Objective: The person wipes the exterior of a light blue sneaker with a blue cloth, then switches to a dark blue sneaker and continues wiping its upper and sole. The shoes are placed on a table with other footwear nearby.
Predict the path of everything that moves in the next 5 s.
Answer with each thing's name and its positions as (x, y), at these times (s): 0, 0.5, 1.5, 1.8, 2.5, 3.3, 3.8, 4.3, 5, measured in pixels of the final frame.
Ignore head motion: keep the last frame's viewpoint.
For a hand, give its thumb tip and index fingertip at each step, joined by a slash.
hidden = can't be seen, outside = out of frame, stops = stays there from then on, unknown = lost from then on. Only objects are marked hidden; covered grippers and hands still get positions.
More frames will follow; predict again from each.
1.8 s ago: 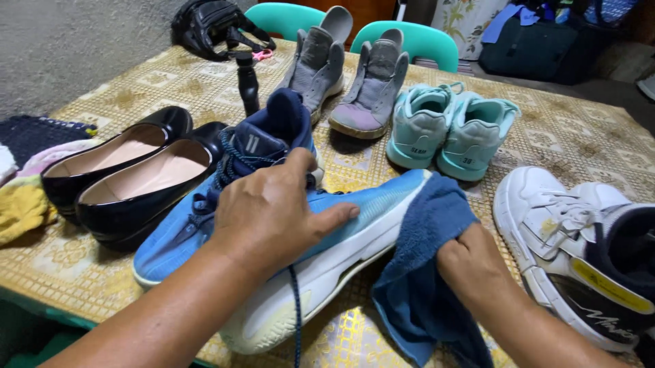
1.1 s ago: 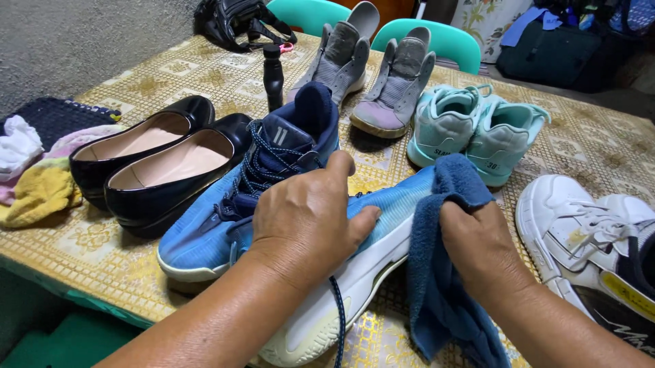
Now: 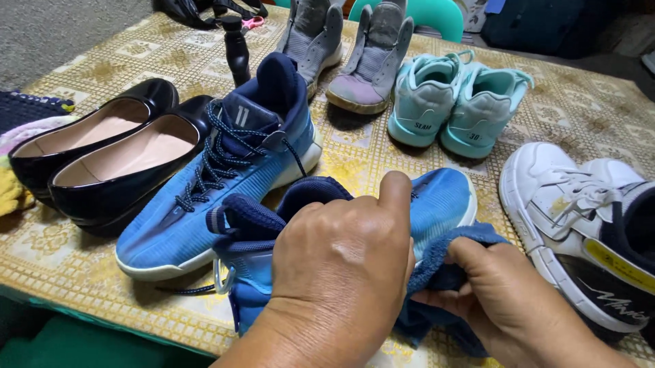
light blue sneaker: (348, 245) (357, 250) (356, 271) (351, 282) (336, 277) (317, 264) (318, 260) (321, 219) (297, 248)
blue cloth: (440, 271) (435, 284) (447, 235) (450, 230) (427, 240) (406, 188) (491, 230) (382, 298) (429, 266)
left hand: (403, 241)/(387, 213) (405, 233)/(382, 202) (390, 215)/(377, 199) (383, 215)/(376, 200) (351, 189)/(344, 178) (319, 174)/(307, 165) (261, 244)/(239, 211) (266, 301)/(215, 273) (189, 318)/(185, 272)
right hand: (438, 239)/(419, 243) (411, 308)/(408, 272) (419, 270)/(422, 223) (437, 228)/(429, 206) (380, 296)/(389, 235) (382, 226)/(384, 215) (482, 257)/(485, 199) (345, 357)/(333, 286) (445, 271)/(432, 226)

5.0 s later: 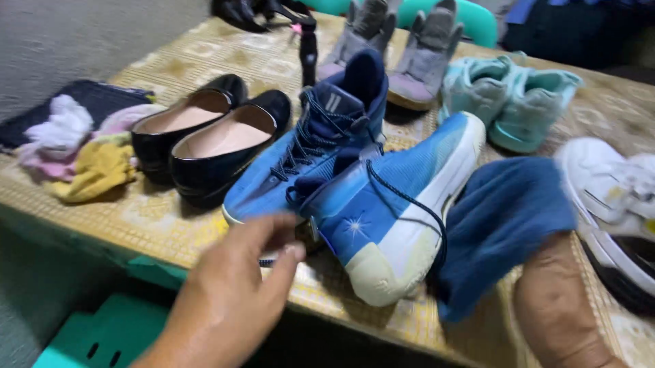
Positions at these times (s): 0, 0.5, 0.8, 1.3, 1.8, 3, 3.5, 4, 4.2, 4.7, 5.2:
light blue sneaker: (389, 204) (414, 219) (449, 229) (464, 224) (421, 210) (424, 204) (435, 207) (436, 218) (434, 211) (417, 179) (423, 180)
blue cloth: (499, 225) (538, 294) outside (632, 328) (467, 282) (491, 291) (481, 288) (505, 286) (492, 284) (460, 234) (464, 200)
left hand: (304, 255)/(291, 223) (370, 273)/(340, 231) (417, 298)/(381, 262) (478, 294)/(459, 272) (435, 212)/(408, 162) (437, 202)/(407, 160) (444, 200)/(412, 165) (441, 201)/(413, 172) (446, 198)/(417, 169) (433, 193)/(409, 154) (429, 191)/(405, 155)
right hand: (517, 226)/(501, 193) (585, 280)/(568, 230) outside outside/(623, 273) (452, 264)/(465, 274) (464, 211)/(464, 218) (479, 242)/(488, 244) (519, 278)/(522, 284) (489, 253)/(489, 254) (433, 151)/(433, 157) (455, 205)/(456, 183)

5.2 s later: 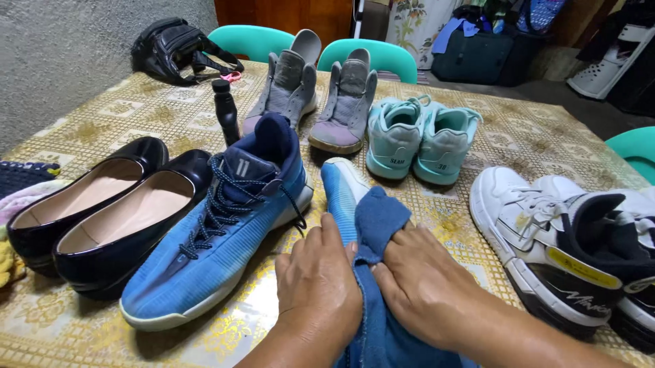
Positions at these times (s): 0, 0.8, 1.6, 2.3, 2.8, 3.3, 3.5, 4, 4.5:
light blue sneaker: (348, 235) (345, 234) (358, 256) (361, 262) (372, 269) (372, 256) (370, 256) (385, 281) (378, 275)
blue cloth: (381, 261) (380, 250) (401, 309) (405, 300) (422, 302) (400, 295) (406, 315) (451, 324) (427, 330)
left hand: (350, 251)/(325, 214) (346, 255)/(318, 215) (354, 256)/(328, 228) (353, 257)/(327, 228) (358, 260)/(333, 231) (365, 265)/(342, 231) (364, 266)/(339, 232) (361, 263)/(338, 234) (353, 261)/(337, 236)
right hand: (372, 268)/(372, 243) (370, 268)/(382, 261) (390, 298)/(395, 287) (406, 336)/(392, 303) (427, 367)/(415, 326) (399, 291)/(411, 285) (397, 245)/(403, 251) (450, 367)/(457, 305) (454, 269)/(426, 275)

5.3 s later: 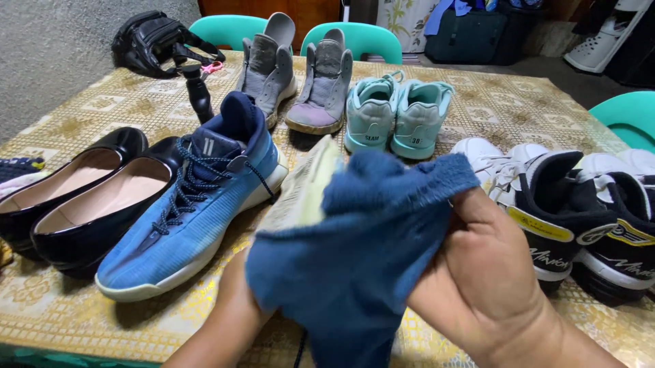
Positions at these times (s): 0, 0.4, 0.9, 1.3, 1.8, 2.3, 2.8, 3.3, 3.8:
light blue sneaker: (302, 199) (268, 233) (236, 222) (253, 253) (250, 252) (255, 236) (259, 251) (274, 259) (274, 254)
blue cloth: (358, 245) (399, 243) (264, 243) (290, 188) (281, 183) (305, 162) (259, 189) (281, 198) (283, 187)
left hand: (284, 246)/(287, 237) (199, 279)/(199, 261) (202, 239)/(197, 220) (208, 248)/(201, 224) (211, 248)/(204, 221) (210, 247)/(202, 219) (228, 239)/(221, 220) (250, 215)/(239, 213) (262, 233)/(221, 194)
right hand: (439, 171)/(377, 164) (482, 162)/(419, 170) (262, 283)/(236, 257) (277, 211)/(280, 208) (270, 205)/(271, 199) (284, 150)/(299, 166) (261, 216)/(242, 207) (282, 233)/(258, 211) (285, 217)/(279, 202)

